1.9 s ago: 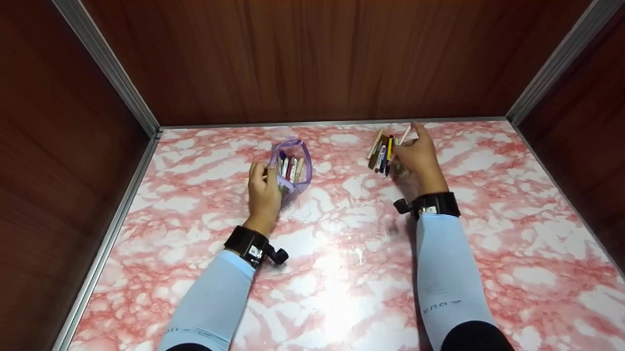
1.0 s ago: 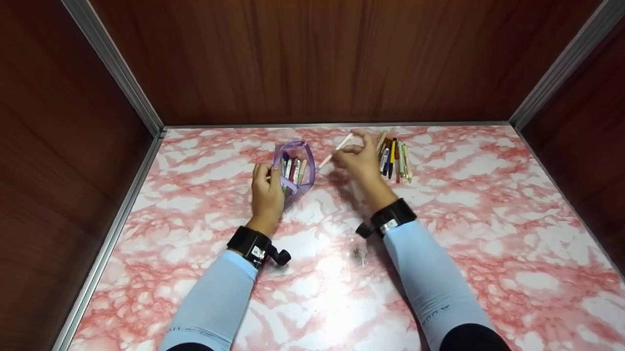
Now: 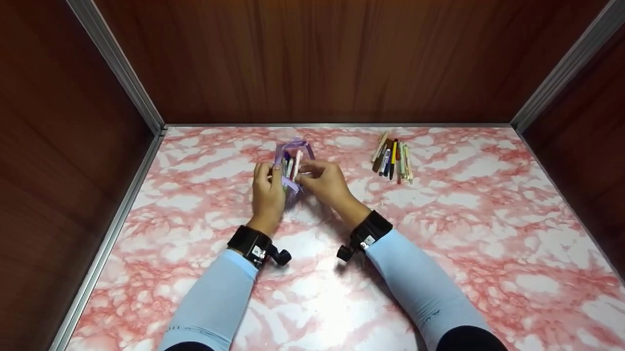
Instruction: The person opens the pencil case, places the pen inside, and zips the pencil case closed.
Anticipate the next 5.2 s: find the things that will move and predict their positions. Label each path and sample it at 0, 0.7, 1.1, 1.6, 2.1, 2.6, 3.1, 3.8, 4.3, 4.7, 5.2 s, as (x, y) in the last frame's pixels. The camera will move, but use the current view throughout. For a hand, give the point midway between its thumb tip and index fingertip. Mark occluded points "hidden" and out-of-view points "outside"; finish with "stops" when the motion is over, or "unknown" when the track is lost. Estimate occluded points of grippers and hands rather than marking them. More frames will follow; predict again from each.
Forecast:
cream pen: (409, 163) (409, 163) (409, 163) (409, 163) (409, 163) (410, 154) (412, 148) (365, 146) (323, 158) (306, 166) (291, 169)
right hand: (303, 166) (316, 168) (364, 146) (410, 148) (410, 161) (410, 166) (419, 144) (378, 133) (337, 144) (315, 153) (303, 163)

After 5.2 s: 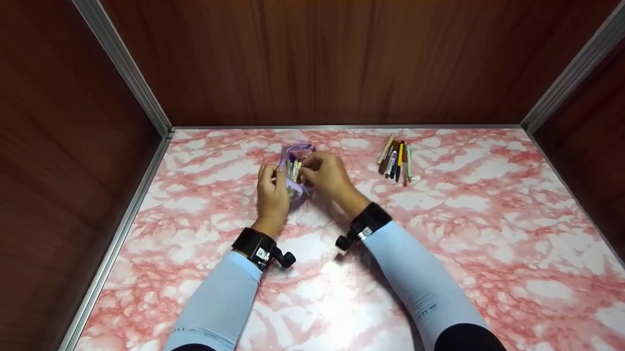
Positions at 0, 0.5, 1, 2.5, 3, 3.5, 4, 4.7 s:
pale green pen: (409, 162) (409, 162) (409, 162) (408, 152) (388, 144) (339, 153) (308, 168) (301, 172)
right hand: (308, 165) (375, 144) (411, 148) (412, 153) (397, 130) (352, 141) (316, 164) (331, 160)

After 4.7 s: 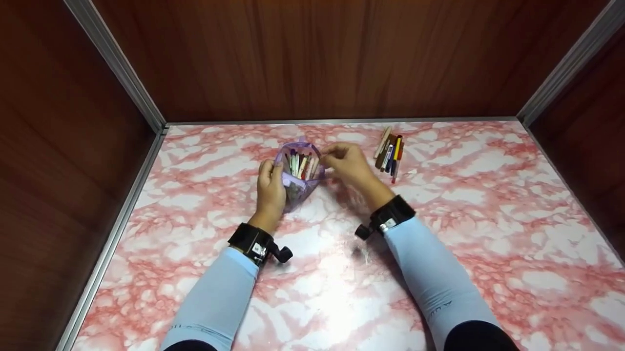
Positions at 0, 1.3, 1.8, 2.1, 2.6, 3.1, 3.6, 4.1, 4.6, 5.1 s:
red pen: (398, 161) (398, 161) (401, 152) (402, 151) (404, 148) (395, 146) (343, 157) (313, 162) (297, 161) (298, 165)
right hand: (327, 154) (402, 155) (404, 148) (406, 147) (413, 141) (395, 135) (350, 151) (318, 157) (300, 157) (348, 150)

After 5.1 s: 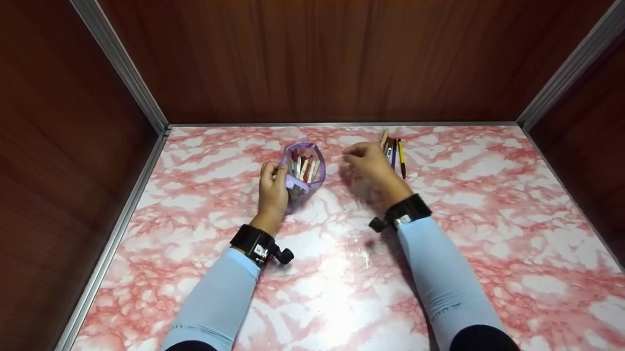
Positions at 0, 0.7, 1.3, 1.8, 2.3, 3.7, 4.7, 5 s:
yellow and black pen: (402, 158) (402, 158) (403, 157) (403, 157) (402, 154) (311, 164) (303, 163) (303, 163)
right hand: (350, 153) (403, 148) (406, 159) (407, 155) (406, 149) (317, 163) (338, 158) (377, 145)

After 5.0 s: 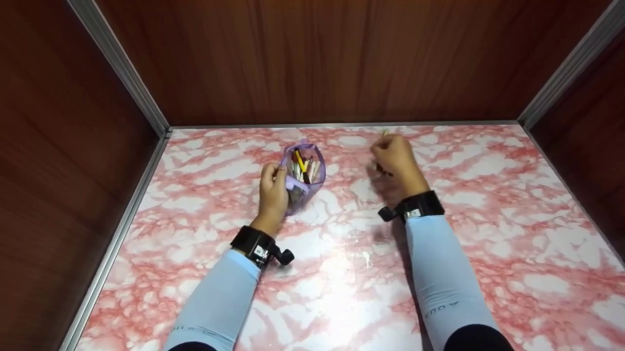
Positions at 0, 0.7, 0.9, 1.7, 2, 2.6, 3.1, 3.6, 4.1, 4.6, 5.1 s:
blue pen with dark cap: (393, 159) (393, 159) (393, 159) (397, 154) (399, 154) (381, 154) (331, 166) (301, 168) (296, 169) (296, 169) hidden
right hand: (377, 145) (404, 151) (403, 152) (399, 156) (404, 155) (384, 144) (335, 161) (305, 160) (312, 165) (370, 145) (395, 147)

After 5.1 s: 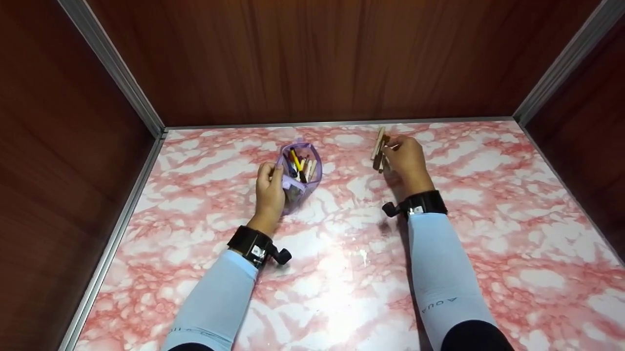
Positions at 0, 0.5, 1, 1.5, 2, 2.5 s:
white pen with brown cap: (384, 155) (384, 155) (387, 154) (393, 154) (396, 153) (367, 148)
right hand: (390, 145) (385, 149) (390, 151) (399, 156) (399, 150) (370, 142)

